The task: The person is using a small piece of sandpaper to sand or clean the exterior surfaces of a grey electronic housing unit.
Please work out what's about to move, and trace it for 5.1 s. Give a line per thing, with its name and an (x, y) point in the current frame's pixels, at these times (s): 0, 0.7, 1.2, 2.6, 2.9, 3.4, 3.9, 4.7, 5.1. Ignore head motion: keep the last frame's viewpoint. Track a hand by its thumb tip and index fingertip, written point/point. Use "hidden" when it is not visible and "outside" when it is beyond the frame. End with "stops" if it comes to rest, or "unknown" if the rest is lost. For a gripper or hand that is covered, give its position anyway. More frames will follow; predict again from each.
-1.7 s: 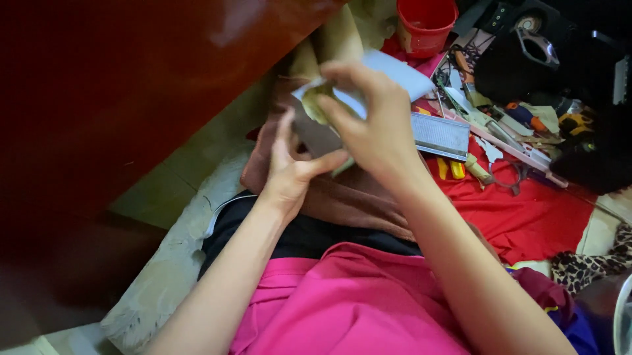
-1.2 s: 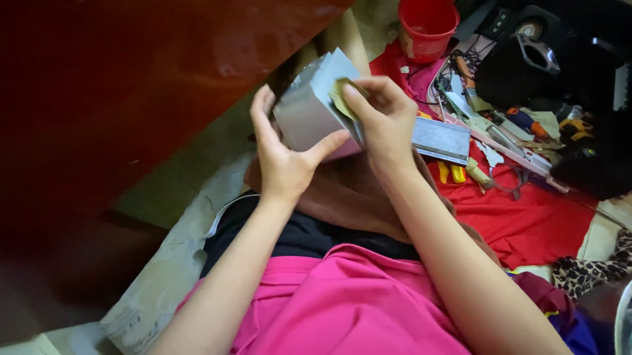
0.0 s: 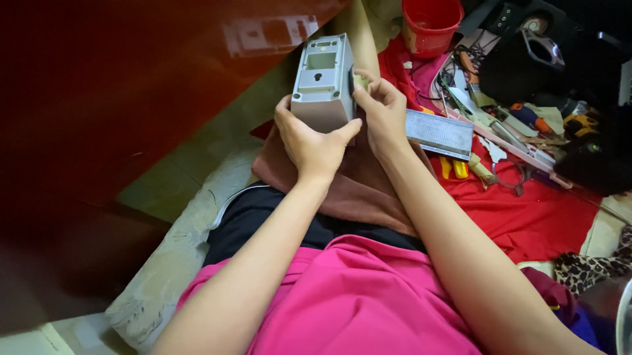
right hand: (354, 86)/(364, 99) (350, 79)/(353, 87) (350, 80)/(351, 91) (349, 75)/(353, 84) (348, 78)/(357, 86) (357, 87)/(363, 95) (359, 96)/(359, 101) (350, 77)/(351, 95) (348, 72)/(352, 89)

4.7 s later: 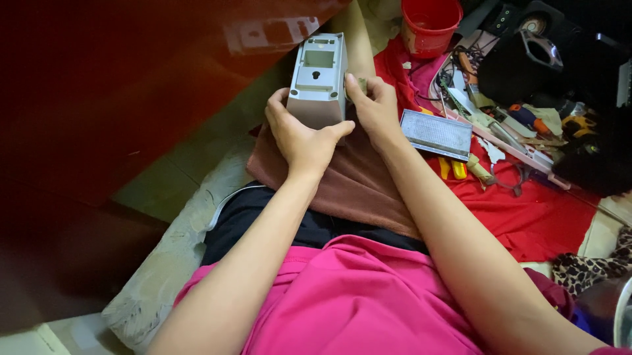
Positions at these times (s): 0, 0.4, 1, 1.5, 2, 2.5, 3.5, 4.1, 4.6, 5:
right hand: (347, 76)/(349, 95) (345, 72)/(349, 88) (348, 72)/(349, 83) (348, 71)/(351, 80) (347, 70)/(350, 77) (350, 70)/(352, 79) (347, 70)/(351, 84) (353, 68)/(355, 77) stops

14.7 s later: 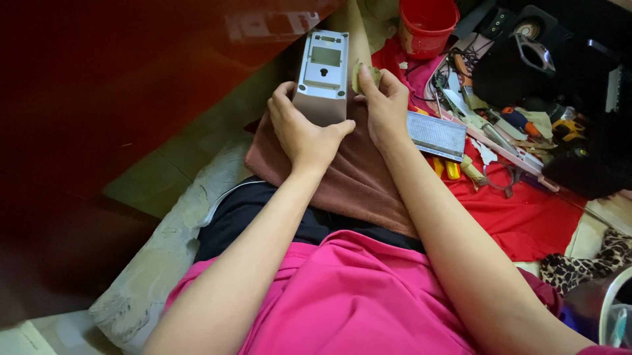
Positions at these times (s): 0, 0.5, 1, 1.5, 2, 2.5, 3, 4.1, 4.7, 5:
small piece of sandpaper: (367, 77) (361, 81) stops
right hand: (358, 64)/(360, 80) (349, 68)/(354, 84) (354, 70)/(359, 84) (350, 68)/(355, 82) (354, 67)/(358, 82) (354, 67)/(359, 83) (351, 69)/(356, 84) (352, 73)/(355, 88) (352, 80)/(355, 90) (358, 72)/(358, 83)

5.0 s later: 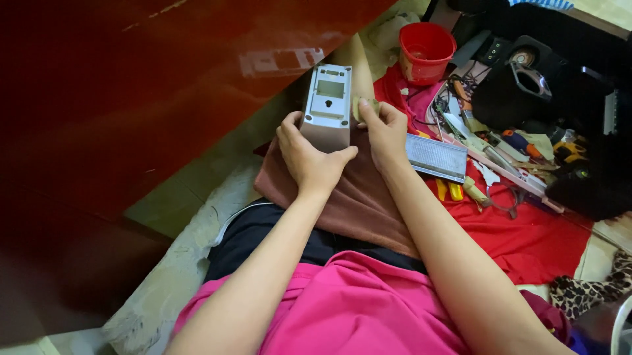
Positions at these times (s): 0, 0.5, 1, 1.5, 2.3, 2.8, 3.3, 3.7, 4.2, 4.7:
small piece of sandpaper: (363, 108) (363, 109) (364, 108) (365, 107) (361, 108) (361, 111) (366, 116) stops
right hand: (359, 98)/(359, 108) (358, 96)/(358, 111) (360, 97)/(363, 113) (361, 98)/(364, 114) (357, 98)/(358, 111) (357, 100)/(355, 123) (369, 112)/(364, 124) (365, 115)/(362, 128) (365, 118)/(359, 123) (370, 115)/(365, 115)

